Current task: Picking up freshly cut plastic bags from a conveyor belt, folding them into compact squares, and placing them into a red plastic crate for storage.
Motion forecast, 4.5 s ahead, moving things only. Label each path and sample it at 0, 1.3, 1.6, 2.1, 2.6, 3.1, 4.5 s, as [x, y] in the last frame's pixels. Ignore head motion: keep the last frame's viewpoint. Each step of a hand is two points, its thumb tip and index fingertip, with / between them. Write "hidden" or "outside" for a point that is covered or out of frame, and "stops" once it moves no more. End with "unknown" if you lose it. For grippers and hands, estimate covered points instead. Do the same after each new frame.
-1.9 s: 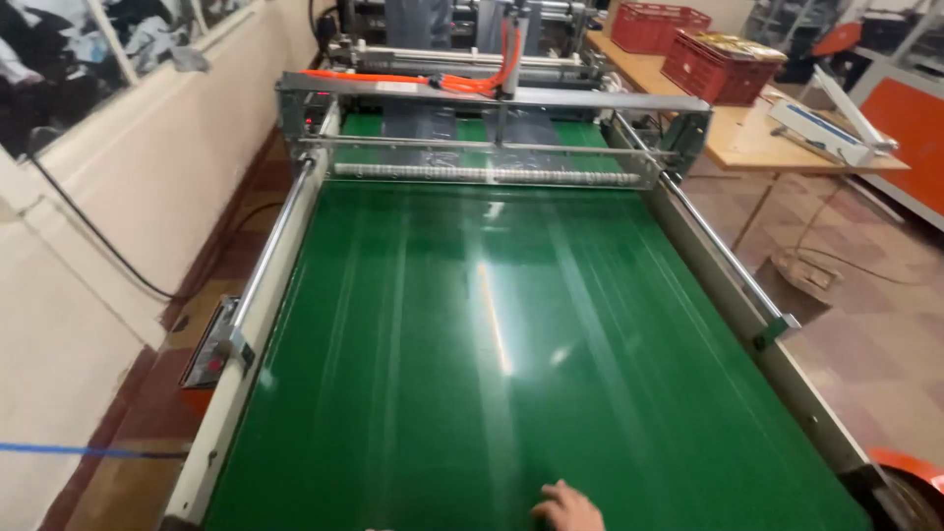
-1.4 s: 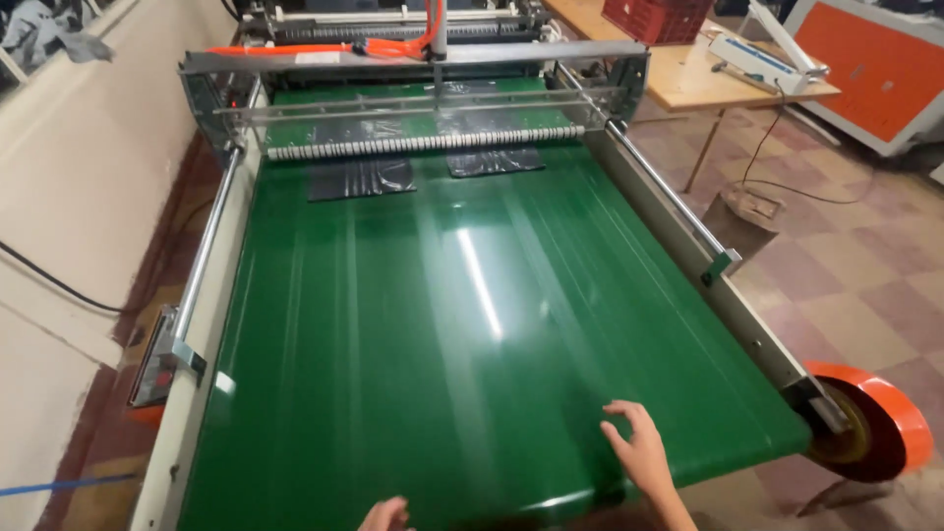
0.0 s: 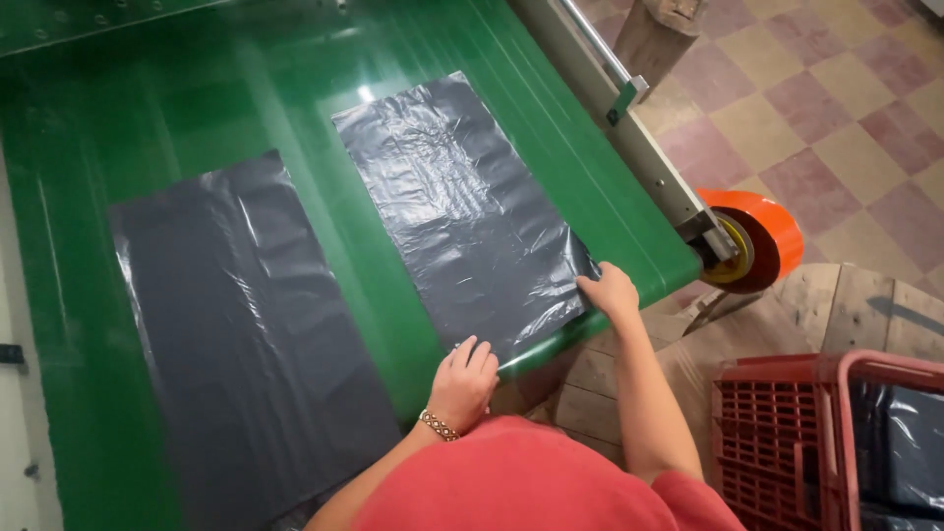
black plastic bag: [465, 221] [459, 248] [457, 248] [451, 258] [460, 257] [456, 264] [496, 266]
left hand: [500, 375]/[492, 357] [376, 200]/[361, 200] [376, 198]/[353, 189] [336, 233]/[392, 231] [392, 274]/[359, 257] [458, 298]/[419, 257] [449, 321]/[416, 299]
right hand: [575, 280]/[593, 278] [489, 171]/[498, 157] [470, 177]/[475, 149] [512, 220]/[507, 214] [524, 265]/[522, 253] [469, 261]/[475, 215] [519, 308]/[519, 309]

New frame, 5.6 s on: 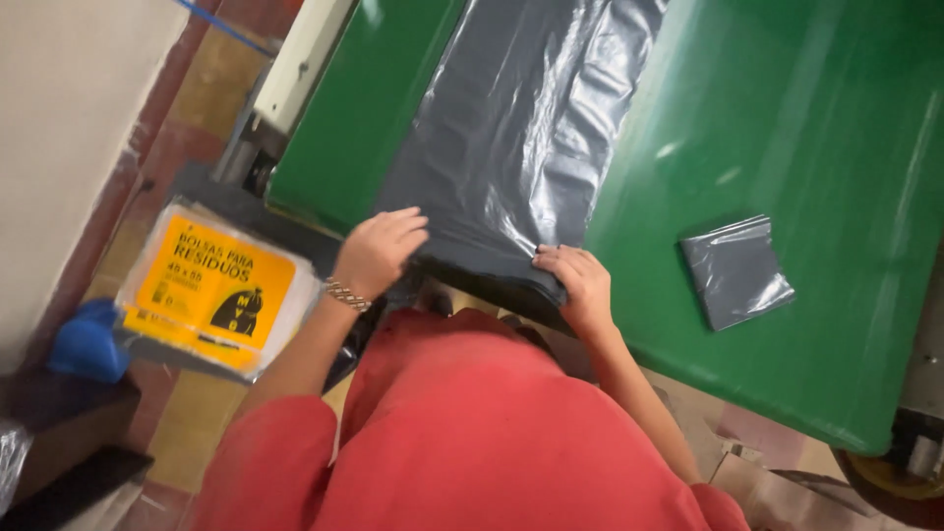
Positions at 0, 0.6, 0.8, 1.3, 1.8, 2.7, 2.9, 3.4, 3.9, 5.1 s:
black plastic bag: [736, 273] [736, 273] [736, 273] [736, 273] [736, 273] [736, 273] [736, 273] [736, 273] [736, 273] [715, 283]
black plastic bag: [516, 140] [523, 134] [525, 142] [523, 132] [531, 125] [511, 157] [511, 155] [523, 162] [524, 177] [703, 260]
left hand: [413, 240]/[425, 233] [420, 201]/[428, 186] [470, 64]/[471, 52] [502, 20]/outside [548, 80]/[547, 89] [515, 156]/[529, 104] [526, 167]/[523, 106] [459, 193]/[448, 192] [511, 135]/[496, 150] [728, 236]/[717, 227]
right hand: [537, 272]/[534, 265] [587, 279]/[582, 271] [626, 166]/[629, 156] [618, 74]/[649, 43] [619, 70]/[630, 59] [523, 152]/[548, 110] [508, 160]/[548, 113] [472, 228]/[479, 174] [555, 201]/[550, 196] [737, 300]/[800, 306]

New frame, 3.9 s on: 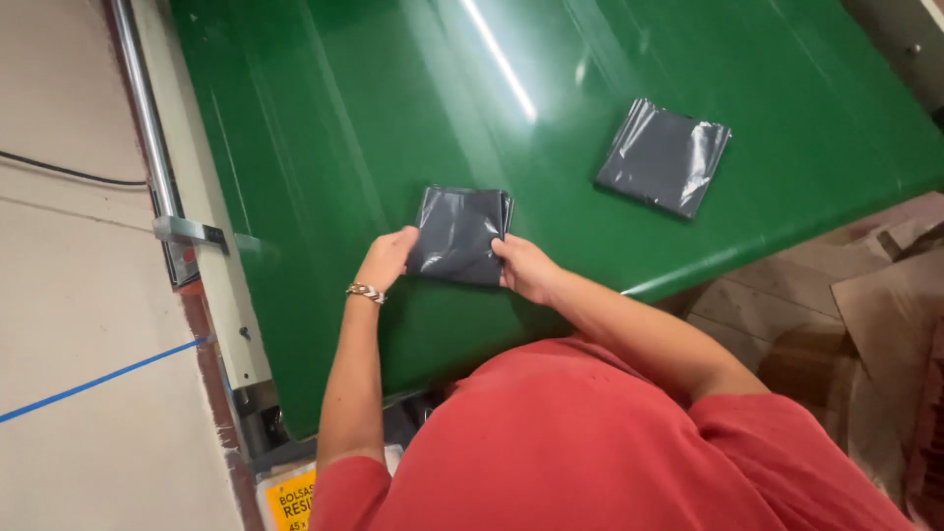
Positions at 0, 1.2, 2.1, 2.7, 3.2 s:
black plastic bag: [662, 158] [661, 178] [852, 204] outside outside
black plastic bag: [460, 236] [671, 154] [862, 197] outside outside
left hand: [414, 230]/[418, 245] [630, 138]/[617, 140] [839, 177]/[831, 141] [683, 216]/[679, 203] [665, 221]/[664, 209]
right hand: [486, 241]/[480, 240] [692, 172]/[747, 126] [911, 196]/[923, 163] outside outside

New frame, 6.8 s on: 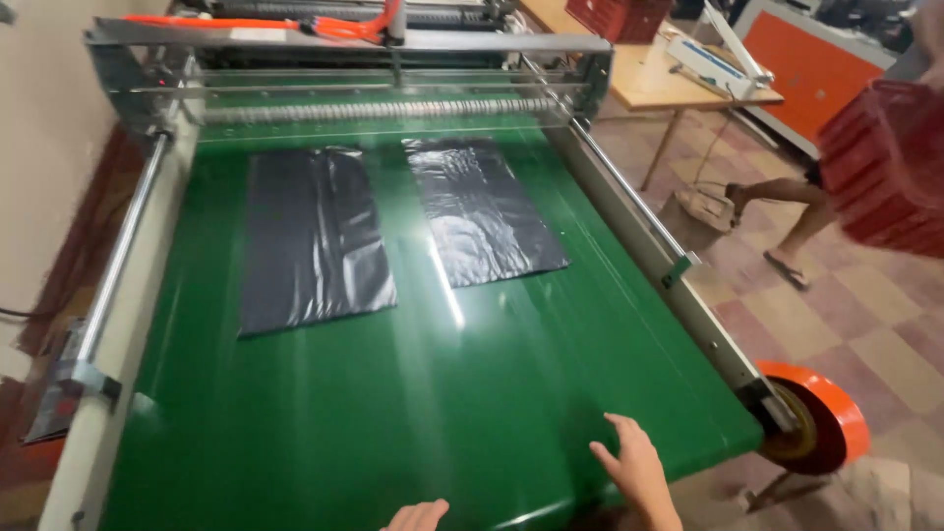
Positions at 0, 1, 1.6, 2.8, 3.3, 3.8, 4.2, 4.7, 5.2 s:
black plastic bag: [482, 209] [546, 352] [527, 344] [514, 348] [513, 364] [518, 357] [528, 354] [540, 366] [541, 373]
left hand: outside/[445, 520] [538, 489]/[544, 498] [484, 378]/[482, 368] [416, 318]/[457, 326] [436, 375]/[416, 365] [520, 382]/[493, 343] [493, 409]/[486, 407] [499, 344]/[510, 367] [490, 395]/[474, 404]
right hand: [594, 445]/[608, 416] [651, 443]/[667, 453] [623, 327]/[606, 330] [566, 318]/[564, 312] [587, 372]/[581, 364] [515, 365]/[521, 326] [523, 399]/[511, 356] [556, 404]/[546, 411] [575, 378]/[583, 381]

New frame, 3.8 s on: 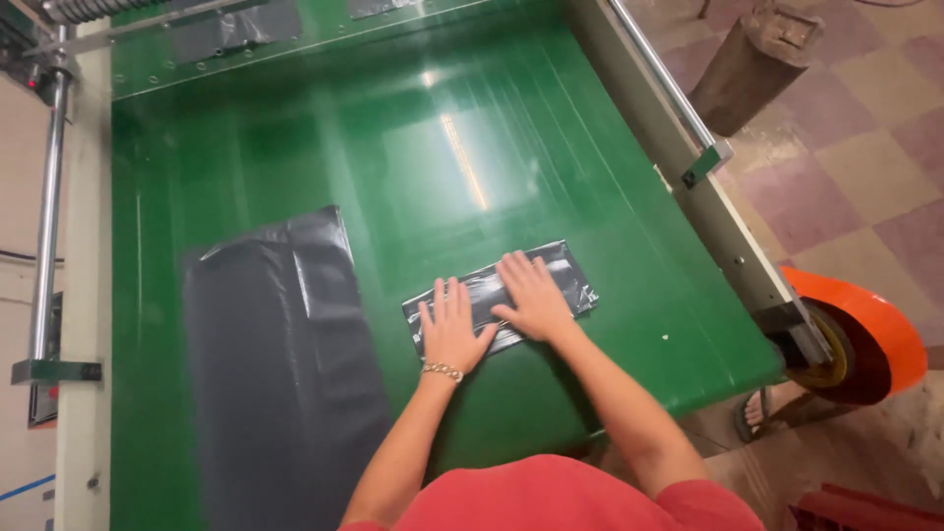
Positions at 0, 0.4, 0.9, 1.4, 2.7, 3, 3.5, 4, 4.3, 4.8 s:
black plastic bag: [494, 299] [503, 297] [519, 308] [522, 313] [516, 320] stops
black plastic bag: [283, 369] [283, 369] [283, 369] [283, 369] [282, 390] [282, 411] [330, 335] [332, 338] [324, 333] [320, 372]
left hand: [495, 329]/[464, 287] [465, 361]/[459, 358] [470, 288]/[484, 313] [455, 353]/[442, 360] outside outside [208, 308]/[204, 301] [272, 319]/[258, 309] [223, 330]/[272, 320] [196, 395]/[190, 379]
right hand: [490, 309]/[496, 264] [497, 348]/[482, 304] [537, 349]/[528, 354] [558, 321]/[573, 316] [342, 509]/[343, 506] outside/[362, 508] [347, 285]/[351, 276] [342, 271]/[352, 244] [317, 283]/[310, 256] [377, 397]/[356, 391]

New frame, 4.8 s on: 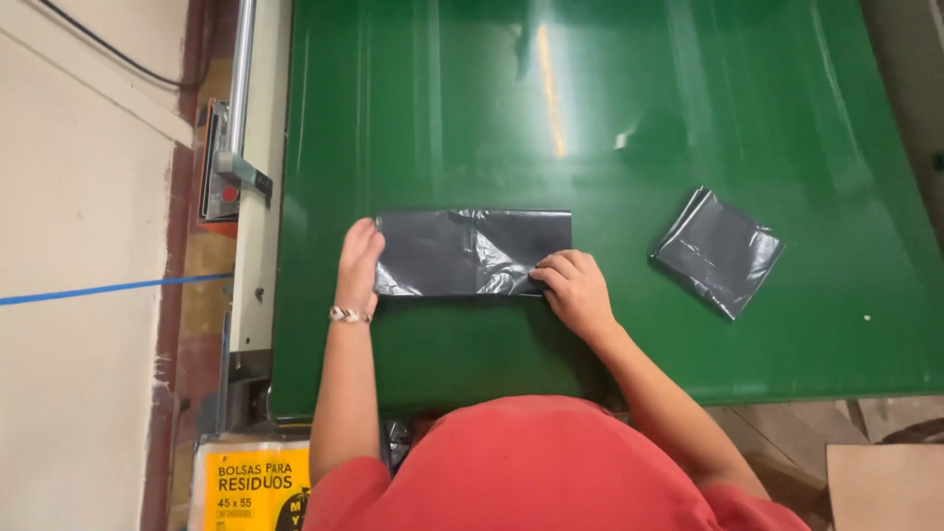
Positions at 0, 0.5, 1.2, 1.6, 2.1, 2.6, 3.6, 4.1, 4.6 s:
black plastic bag: [717, 252] [717, 252] [717, 252] [717, 252] [702, 255] [699, 256] outside outside [797, 495]
black plastic bag: [472, 252] [482, 264] [525, 264] [597, 283] [696, 235] [691, 244] outside outside [817, 503]
left hand: [381, 235]/[368, 219] [437, 331]/[429, 328] [505, 244]/[483, 235] [579, 258]/[566, 249] [692, 207]/[671, 202] [695, 223]/[676, 193] [762, 365]/[770, 354] [767, 381]/[768, 379] [778, 469]/[758, 438]
right hand: [548, 290]/[535, 277] [469, 333]/[447, 300] [545, 279]/[537, 279] [633, 299]/[665, 280] [749, 248]/[787, 225] [730, 254]/[789, 226] outside outside outside

